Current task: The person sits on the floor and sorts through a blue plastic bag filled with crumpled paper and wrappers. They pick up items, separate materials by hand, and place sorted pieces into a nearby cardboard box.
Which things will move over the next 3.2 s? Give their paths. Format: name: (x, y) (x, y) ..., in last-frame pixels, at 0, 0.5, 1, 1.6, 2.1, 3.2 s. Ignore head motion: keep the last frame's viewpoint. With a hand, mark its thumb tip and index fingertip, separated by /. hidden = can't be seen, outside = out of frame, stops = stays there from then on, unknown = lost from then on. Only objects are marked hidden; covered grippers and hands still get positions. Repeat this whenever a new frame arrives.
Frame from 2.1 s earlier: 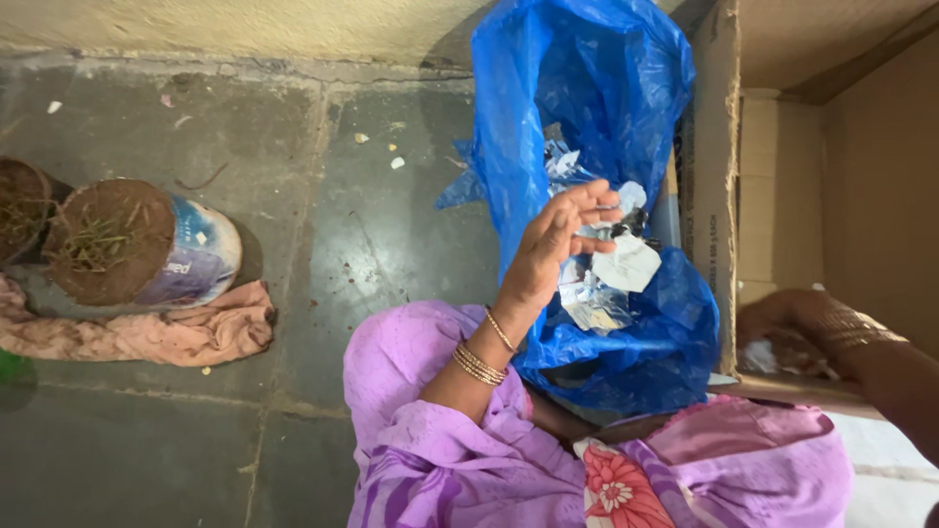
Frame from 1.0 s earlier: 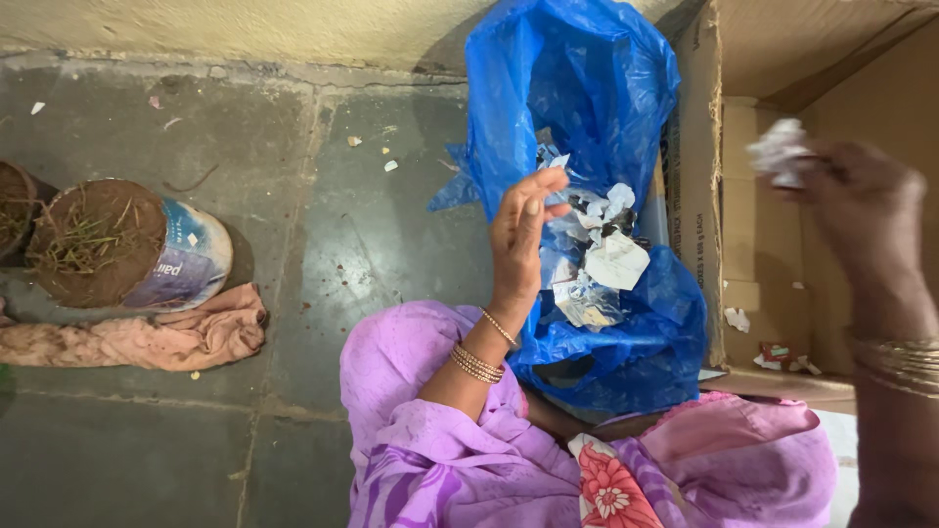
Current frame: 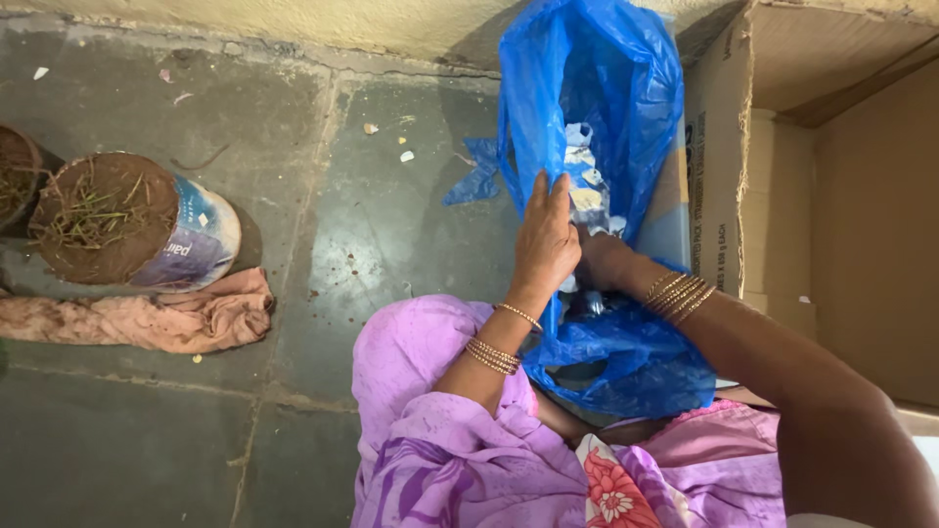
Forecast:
handful of paper and foil wrappers: (590, 235) (656, 197) (718, 231) (789, 269) stops
handful of blue and white scraps: hidden (595, 178) (595, 178) (580, 157) (581, 158) hidden
right hand: (579, 271)/(572, 244) (683, 228)/(692, 170) unknown

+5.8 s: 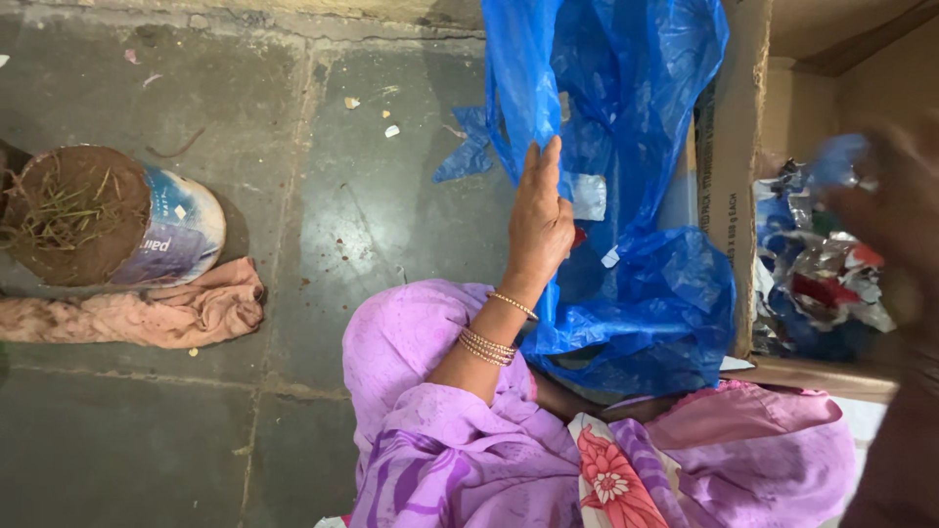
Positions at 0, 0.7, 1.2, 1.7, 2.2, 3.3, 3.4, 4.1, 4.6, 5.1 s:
white rectangular packet: (587, 195) (670, 127) (716, 89) (770, 131) (808, 161) stops
small red scrap: (578, 236) (578, 236) (578, 236) (578, 236) hidden hidden (579, 215) hidden hidden hidden
left hand: (555, 196)/(551, 135) (556, 200)/(551, 138) (556, 199)/(551, 137) (557, 202)/(551, 137) (555, 196)/(547, 131) (568, 201)/(554, 154) (556, 203)/(544, 160) (543, 250)/(514, 186) (548, 260)/(551, 191) (548, 264)/(549, 197)
right hand: (804, 174)/(845, 118) (571, 216)/(575, 202) (732, 129)/(741, 118) (690, 139)/(707, 91) (554, 127)/(555, 89) (580, 247)/(576, 240) (606, 220)/(598, 210) (591, 118)/(596, 86) (546, 140)/(539, 102) (561, 132)/(560, 121)

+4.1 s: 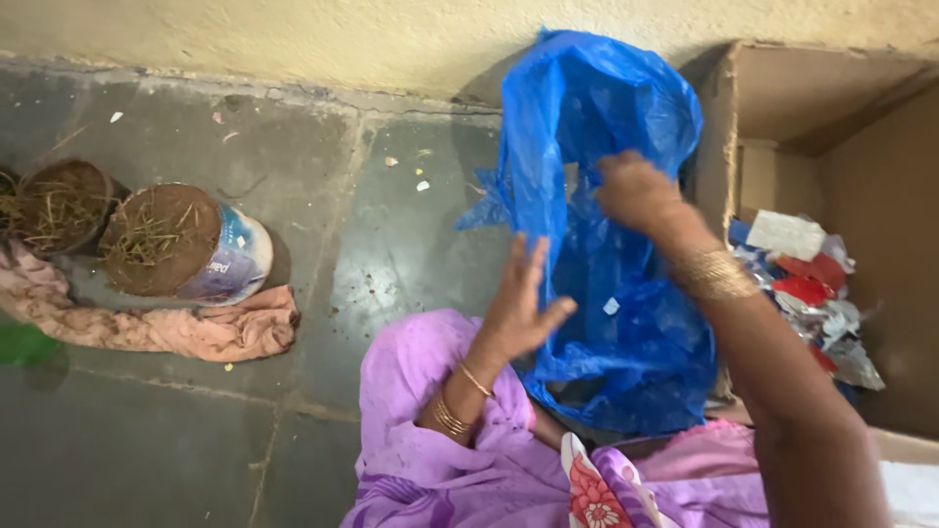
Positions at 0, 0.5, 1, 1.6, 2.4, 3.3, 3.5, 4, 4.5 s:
small brown cardboard scrap: hidden hidden hidden (880, 228) (791, 296) hidden hidden hidden hidden
bunch of white and blue plastic shreds: hidden hidden hidden hidden (762, 292) (776, 244) (875, 207) outside (928, 249)
left hand: (561, 294)/(537, 239) (565, 304)/(568, 244) (564, 307)/(566, 250) (549, 352)/(532, 305) (542, 351)/(535, 320) (541, 361)/(534, 333) (538, 361)/(532, 333) (594, 399)/(593, 352) (824, 313)/(728, 224)
right hand: (601, 190)/(606, 165) (562, 209)/(557, 178) (576, 203)/(575, 193) (877, 243)/(891, 237) (708, 345)/(720, 288) (795, 259)/(793, 245) (862, 242)/(890, 235) outside (895, 269)/(915, 245)

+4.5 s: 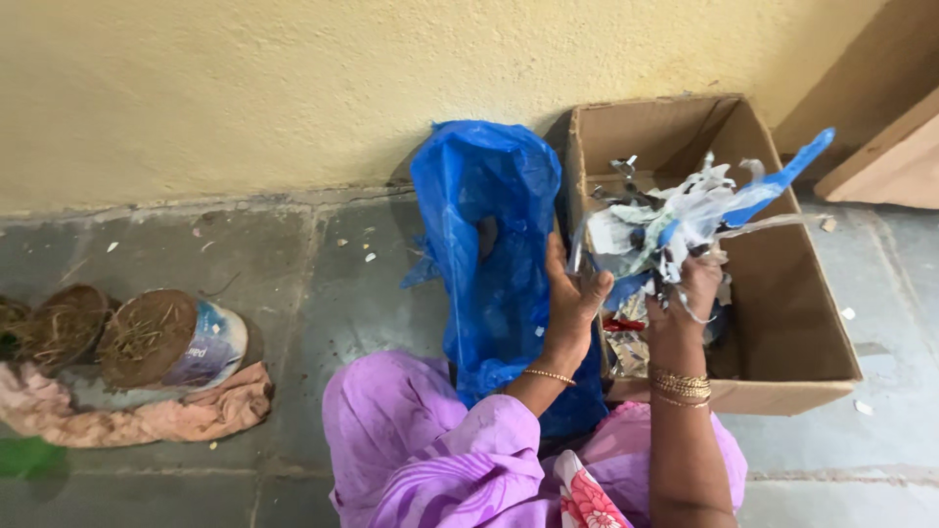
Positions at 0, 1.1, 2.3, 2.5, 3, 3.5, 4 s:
bunch of white and blue plastic shreds: (678, 223) (437, 288) (432, 306) (435, 305) (425, 304) (409, 303) (406, 302)
blue plastic strip: hidden hidden (482, 307) (489, 293) (508, 271) (525, 262) (574, 250)
left hand: (609, 280)/(556, 235) (450, 303)/(442, 292) (430, 315)/(425, 316) (431, 315)/(429, 310) (414, 311)/(413, 304) (403, 310)/(399, 303) (399, 311)/(400, 304)
right hand: (674, 243)/(681, 223) (458, 345)/(443, 324) (514, 296)/(506, 290) (527, 283)/(522, 278) (555, 263)/(555, 265) (566, 267)/(565, 259) (482, 330)/(464, 311)

